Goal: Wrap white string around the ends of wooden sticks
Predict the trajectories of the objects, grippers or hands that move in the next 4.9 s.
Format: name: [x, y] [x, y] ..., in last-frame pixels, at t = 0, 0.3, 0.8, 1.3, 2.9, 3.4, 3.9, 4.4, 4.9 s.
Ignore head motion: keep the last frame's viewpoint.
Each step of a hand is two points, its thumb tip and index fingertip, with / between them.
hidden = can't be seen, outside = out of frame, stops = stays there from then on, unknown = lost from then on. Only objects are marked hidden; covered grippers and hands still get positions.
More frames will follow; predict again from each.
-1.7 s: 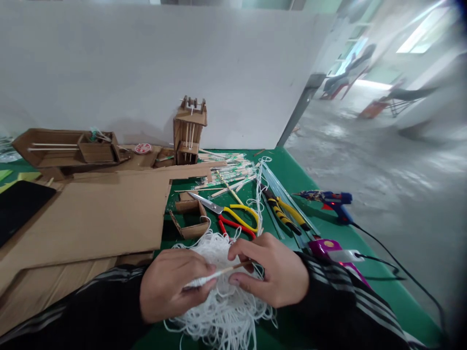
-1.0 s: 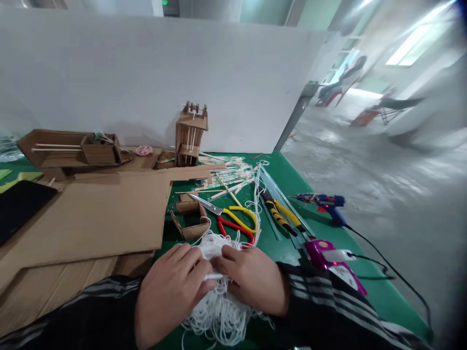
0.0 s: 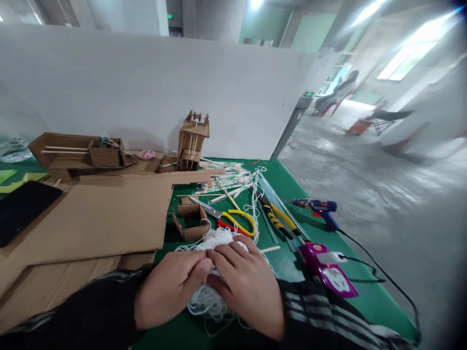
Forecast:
bundle of white string: [219, 272] [223, 278] [285, 109] [239, 141] [233, 162] stops
small folded cardboard box: [190, 223] [190, 223] [190, 223] [190, 223] [192, 221] [191, 216] [184, 246] [188, 255] [204, 269]
blue hot glue gun: [320, 208] [320, 208] [320, 208] hidden hidden [336, 191] [301, 196] [253, 204] [248, 213]
left hand: [212, 259]/[202, 280] [215, 277]/[197, 274] [209, 275]/[194, 282] [202, 265]/[192, 276] [194, 237]/[183, 199] [185, 230]/[180, 201] [183, 258]/[192, 226] [174, 279]/[190, 228] [199, 286]/[204, 249]
right hand: [208, 272]/[205, 259] [225, 259]/[220, 258] [306, 49]/[314, 82] [243, 120]/[246, 119] unknown

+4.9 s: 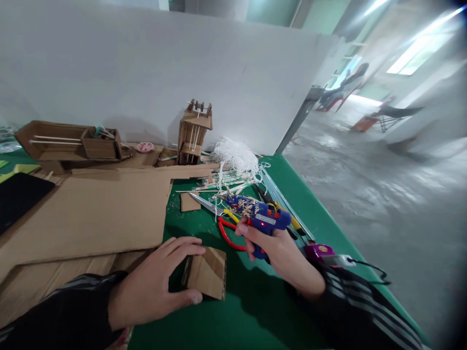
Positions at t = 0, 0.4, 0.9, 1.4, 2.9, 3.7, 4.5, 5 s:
small folded cardboard box: [205, 272] [211, 271] [227, 266] [220, 268] [208, 271] [210, 271] [203, 260] [195, 249]
blue hot glue gun: [259, 217] [248, 234] [262, 227] [261, 227] [253, 235] [254, 233] [254, 233] [255, 229]
left hand: [199, 291]/[205, 250] [214, 294]/[206, 253] [235, 296]/[230, 241] [235, 298]/[230, 250] [224, 299]/[216, 244] [224, 293]/[218, 243] [213, 270]/[210, 234] [209, 282]/[223, 248]
right hand: [240, 222]/[239, 229] [230, 244]/[230, 251] [244, 232]/[242, 243] [244, 235]/[242, 241] [237, 243]/[235, 251] [240, 242]/[236, 249] [239, 242]/[236, 249] [240, 234]/[237, 244]

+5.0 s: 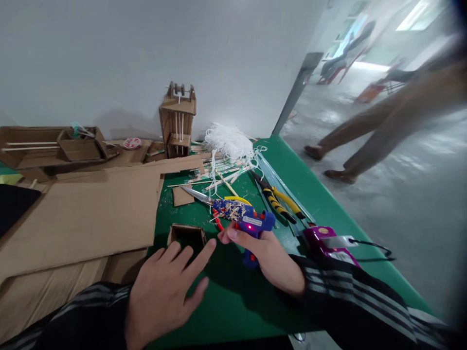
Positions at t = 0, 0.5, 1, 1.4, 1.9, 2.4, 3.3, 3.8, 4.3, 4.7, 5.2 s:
small folded cardboard box: [187, 245] [181, 242] [172, 240] [173, 240] [173, 238] [172, 237] [169, 237] stops
blue hot glue gun: [246, 220] [245, 219] [245, 224] [242, 226] [240, 233] [226, 248] [223, 249] [224, 248] [225, 246] stops
left hand: [203, 277]/[215, 241] [189, 262]/[195, 239] [174, 255]/[175, 232] [174, 253]/[175, 232] [173, 250]/[172, 227] [173, 247]/[174, 225] [172, 250]/[175, 227] [173, 249]/[175, 228] [172, 249]/[173, 228] stops
right hand: [229, 226]/[228, 237] [227, 226]/[227, 235] [227, 236]/[228, 245] [224, 241]/[226, 248] [222, 247]/[227, 253] [210, 258]/[224, 261] [208, 258]/[219, 260] [211, 258]/[221, 260] [216, 258]/[224, 259] [217, 257]/[224, 258] [220, 257]/[224, 259]

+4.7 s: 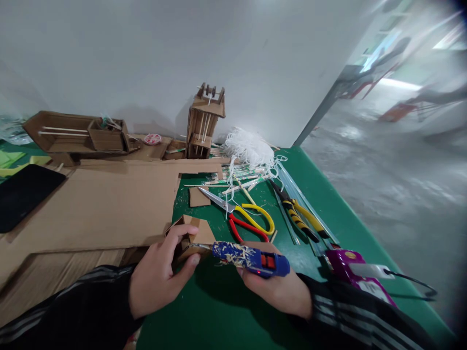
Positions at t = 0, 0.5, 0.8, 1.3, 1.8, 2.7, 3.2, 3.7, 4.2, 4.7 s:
blue hot glue gun: [250, 258] [251, 257] [252, 256] [252, 255] [254, 254] [257, 253] [259, 253] [259, 248] [259, 254] [259, 255]
left hand: [192, 252]/[193, 230] [191, 251]/[191, 229] [190, 251]/[190, 229] [187, 249]/[188, 228] [186, 248]/[187, 226] [185, 247]/[185, 225] stops
right hand: [240, 269]/[248, 272] [242, 270]/[248, 273] [243, 268]/[246, 269] [244, 268]/[241, 264] [246, 268]/[244, 265] unknown

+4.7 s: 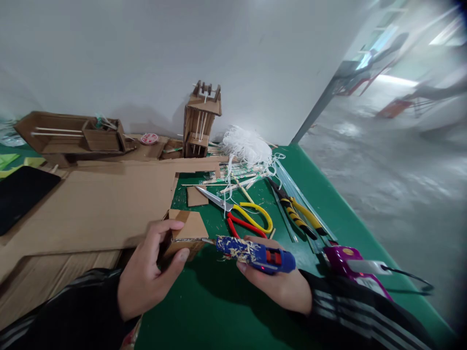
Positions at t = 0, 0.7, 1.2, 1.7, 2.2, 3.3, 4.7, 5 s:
small folded cardboard box: [183, 234] [182, 234] [183, 234] [182, 233] [181, 232] [186, 237] [196, 235] [195, 235]
blue hot glue gun: [255, 254] [256, 253] [255, 253] [257, 253] [258, 251] [273, 225] [333, 180] [333, 180]
left hand: [180, 246]/[179, 223] [179, 246]/[178, 224] [180, 247]/[179, 224] [178, 247]/[176, 223] [177, 245]/[176, 223] [182, 250]/[182, 229] [207, 254]/[220, 241] [207, 253]/[220, 240]
right hand: [239, 261]/[240, 262] [242, 261]/[246, 268] [243, 263]/[247, 268] [243, 261]/[247, 267] [245, 260]/[249, 265] [256, 229]/[260, 237] [304, 213]/[297, 194] [241, 270]/[236, 258]

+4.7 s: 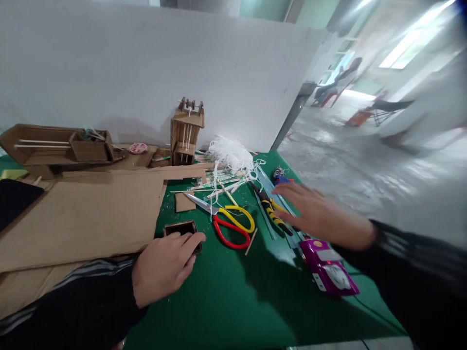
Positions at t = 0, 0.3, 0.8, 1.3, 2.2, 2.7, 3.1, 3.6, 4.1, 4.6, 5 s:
red and yellow scissors: [221, 216] [221, 216] [221, 216] [221, 216] [221, 216] [221, 216] [221, 216] [221, 215] [250, 232] [215, 223] [211, 224]
left hand: [192, 254]/[205, 241] [192, 254]/[204, 241] [194, 253]/[207, 240] [193, 253]/[207, 234] [193, 253]/[205, 232] [194, 254]/[206, 234] [194, 254]/[206, 239] [193, 254]/[205, 239] [193, 254]/[204, 239] [192, 255]/[205, 239] [195, 265]/[208, 248]
right hand: [276, 211]/[271, 195] [223, 266]/[219, 256] [204, 262]/[200, 243] [206, 260]/[198, 245] [205, 261]/[201, 244] [205, 262]/[200, 245] [206, 261]/[200, 245] [234, 228]/[228, 215] [269, 243]/[258, 219] [226, 238]/[223, 221] [221, 242]/[216, 222]

